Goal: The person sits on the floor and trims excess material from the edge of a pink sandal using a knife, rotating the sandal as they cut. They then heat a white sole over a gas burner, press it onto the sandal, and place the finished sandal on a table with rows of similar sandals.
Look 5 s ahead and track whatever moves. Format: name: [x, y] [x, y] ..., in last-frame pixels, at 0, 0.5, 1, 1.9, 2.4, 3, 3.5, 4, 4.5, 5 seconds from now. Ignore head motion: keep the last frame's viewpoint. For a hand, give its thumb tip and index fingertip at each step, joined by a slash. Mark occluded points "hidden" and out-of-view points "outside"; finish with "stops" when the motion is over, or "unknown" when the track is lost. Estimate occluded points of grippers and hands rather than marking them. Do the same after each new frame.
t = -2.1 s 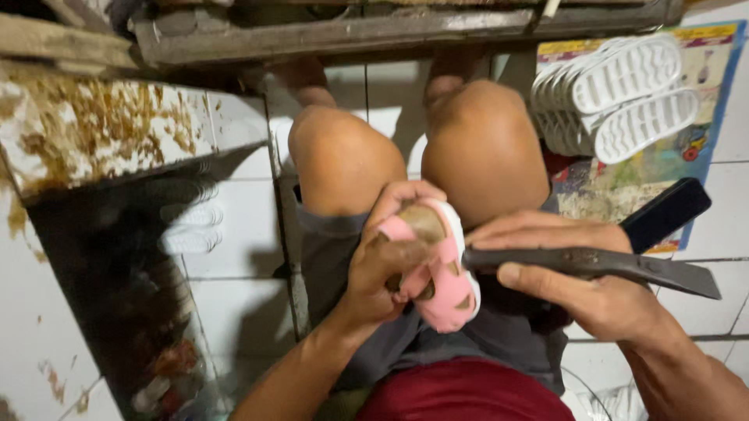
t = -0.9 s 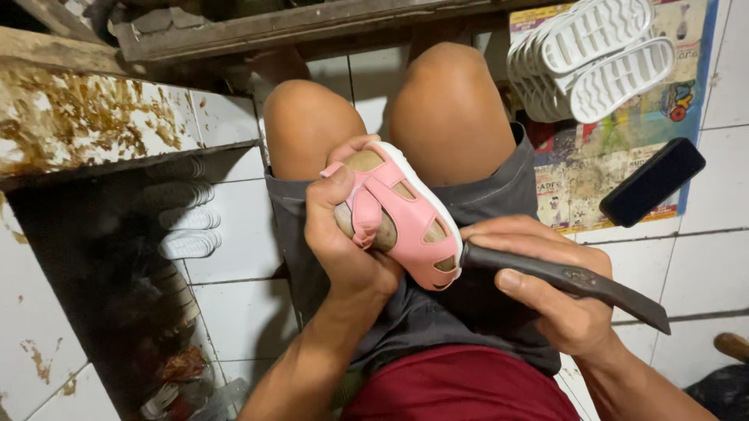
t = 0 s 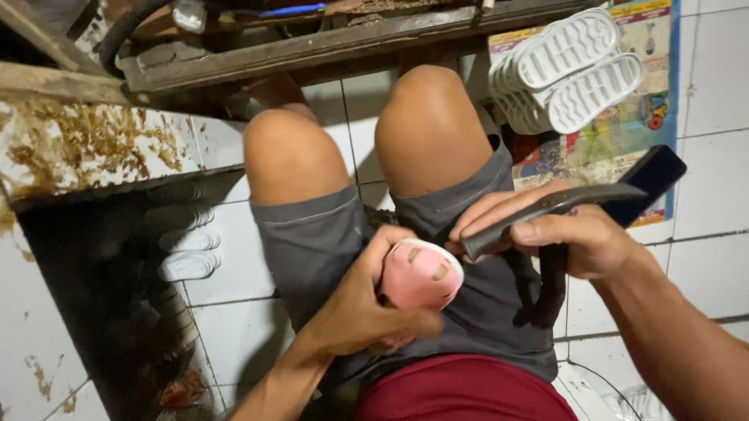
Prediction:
pink sandal with white sole: [419, 278] [426, 263] [411, 267] [410, 249] [406, 244] [401, 240] [399, 242] [399, 240] [420, 241] [430, 241]
dark metal cobbler's hammer: [556, 207] [549, 193] [552, 204] [565, 251] [559, 296] [540, 256] [544, 230] [537, 196] [560, 191] [568, 177]
left hand: [440, 328]/[428, 260] [449, 291]/[423, 237] [414, 247]/[427, 227] [401, 221]/[418, 205] [399, 216]/[413, 197] [403, 223]/[408, 200] [404, 225]/[415, 205] [416, 236]/[408, 206] [444, 265]/[420, 221] [452, 262]/[425, 220]
right hand: [529, 231]/[477, 235] [500, 241]/[464, 228] [495, 245]/[465, 223] [507, 278]/[479, 258] [489, 289]/[473, 259] [476, 265]/[458, 239] [481, 247]/[463, 221] [487, 222]/[456, 204] [509, 228]/[470, 212] [511, 227]/[471, 212]

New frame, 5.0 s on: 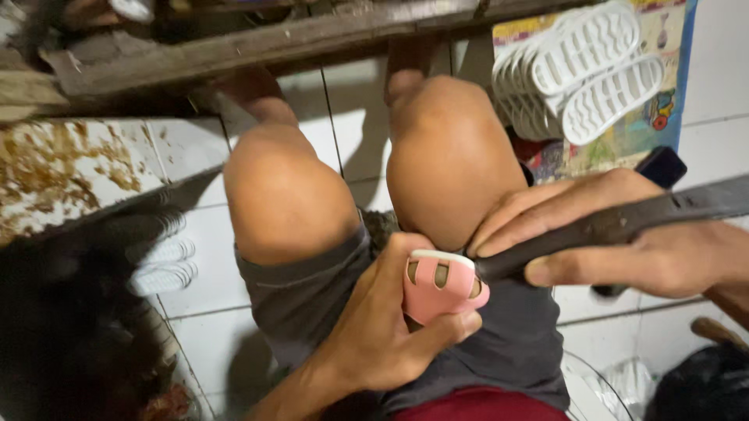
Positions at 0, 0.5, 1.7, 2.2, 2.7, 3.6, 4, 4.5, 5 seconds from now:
pink sandal with white sole: [442, 288] [460, 293] [385, 230] [378, 229] [374, 238] [400, 247] [410, 250] [411, 292] [400, 282]
dark metal cobbler's hammer: [609, 226] [605, 207] [582, 324] [578, 344] [586, 301] [590, 267] [593, 257] [590, 280] [561, 264]
left hand: [469, 315]/[435, 262] [471, 315]/[445, 255] [362, 201]/[334, 178] [375, 209]/[304, 169] [405, 234]/[297, 186] [442, 264]/[347, 192] [462, 269]/[380, 179] [396, 290]/[391, 212] [403, 282]/[397, 212]
right hand: [539, 279]/[490, 256] [538, 269]/[493, 253] [544, 295]/[497, 249] [509, 304]/[486, 260] [523, 297]/[488, 261] [529, 295]/[487, 266] [526, 281]/[487, 258] [531, 298]/[489, 270] [489, 288]/[460, 259]

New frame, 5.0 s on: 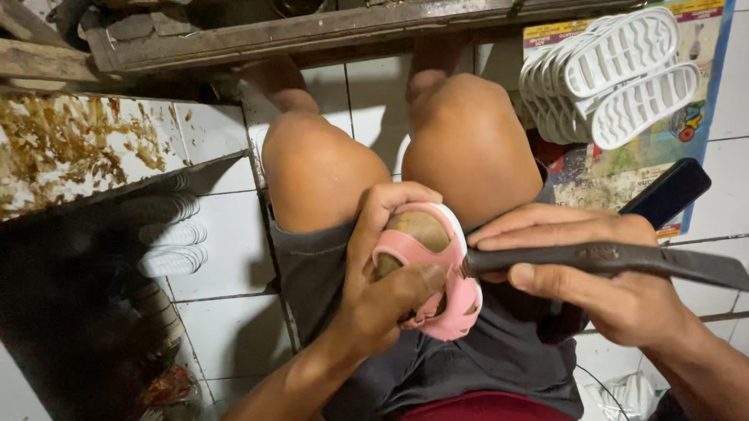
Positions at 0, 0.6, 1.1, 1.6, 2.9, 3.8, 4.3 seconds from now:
pink sandal with white sole: [428, 269] [429, 272] [432, 281] [463, 302] [505, 355] [516, 355] [511, 407]
dark metal cobbler's hammer: [599, 257] [604, 288] [599, 252] [631, 211] [577, 216] stops
left hand: [432, 268]/[428, 200] [442, 278]/[439, 207] [450, 306]/[454, 239] [504, 390]/[459, 212] outside/[542, 315] outside/[531, 280] outside/[537, 381]
right hand: [517, 281]/[487, 251] [522, 300]/[492, 268] [521, 282]/[485, 258] [590, 200]/[573, 166] [503, 417]/[501, 268] outside/[535, 269] outside/[502, 317]

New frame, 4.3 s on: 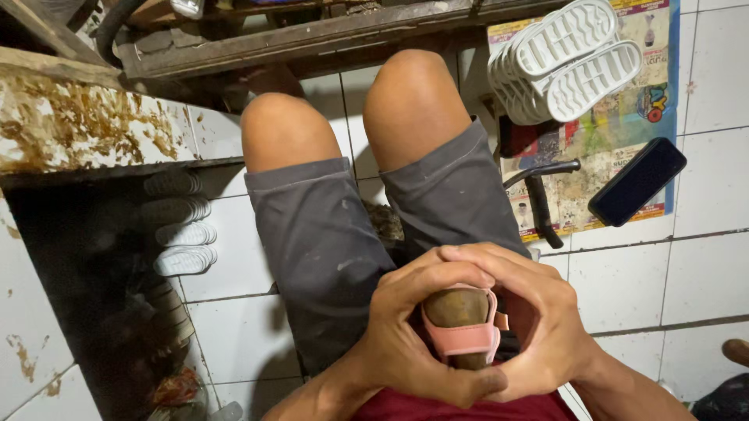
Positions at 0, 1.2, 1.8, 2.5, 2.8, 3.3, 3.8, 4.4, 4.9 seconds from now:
pink sandal with white sole: [461, 325] [490, 147] [506, 201] [490, 232] [489, 235] [592, 158] [629, 119] [634, 115] [740, 47]
left hand: [495, 380]/[479, 294] [488, 180]/[492, 118] [506, 227]/[523, 156] [506, 255]/[449, 194] [506, 245]/[447, 208] [518, 228]/[465, 141] [471, 212]/[470, 181] [474, 209]/[479, 185] [482, 198]/[489, 176]
right hand: [467, 381]/[455, 252] [491, 159]/[504, 82] [546, 229]/[526, 121] [472, 267]/[535, 221] [475, 273]/[530, 226] [589, 187]/[617, 184] [622, 130]/[644, 134] [624, 128]/[616, 141] [735, 88]/[700, 40]

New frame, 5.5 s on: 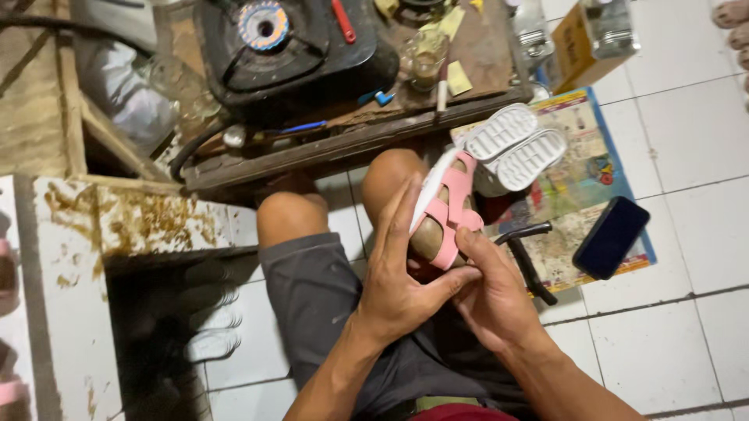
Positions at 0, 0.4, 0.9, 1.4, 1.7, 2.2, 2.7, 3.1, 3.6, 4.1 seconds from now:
pink sandal with white sole: [446, 210] [431, 235] [361, 241] [366, 264] [405, 301] [414, 310] [403, 320] [380, 309] outside outside
left hand: [474, 276]/[414, 181] [455, 277]/[407, 209] [361, 253]/[337, 190] [302, 277]/[318, 231] [433, 365]/[388, 252] [442, 364]/[414, 276] [435, 358]/[401, 283] [380, 388]/[328, 272] outside outside
right hand: [469, 233]/[434, 221] [449, 253]/[422, 241] [419, 285]/[421, 232] [406, 317]/[408, 222] [426, 342]/[410, 238] [427, 368]/[409, 244] [423, 374]/[399, 264] [407, 318]/[373, 261] [307, 305]/[283, 288] [327, 225]/[318, 222]

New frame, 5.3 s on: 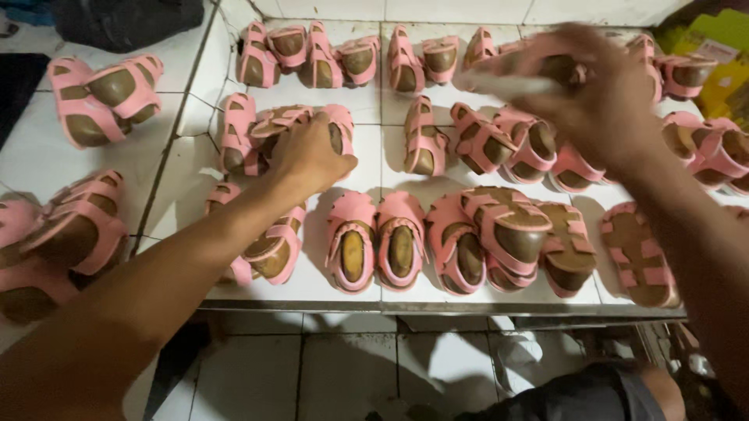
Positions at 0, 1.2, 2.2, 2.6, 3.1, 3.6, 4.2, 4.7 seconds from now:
pink sandal with white sole: [524, 75] [388, 136] hidden hidden hidden hidden hidden hidden
pink sandal without outer sole: [276, 126] [274, 108] outside outside outside outside outside outside
white rubber sole: hidden hidden hidden hidden [515, 379] [515, 379] [529, 389] [584, 365]
left hand: [348, 162]/[323, 132] [283, 142]/[258, 83] outside [558, 404]/[549, 396] [520, 375]/[514, 368] [493, 372]/[487, 365] [533, 391]/[530, 383] [622, 370]/[623, 371]
right hand: [522, 92]/[528, 79] [547, 184]/[549, 113] outside outside outside outside outside outside

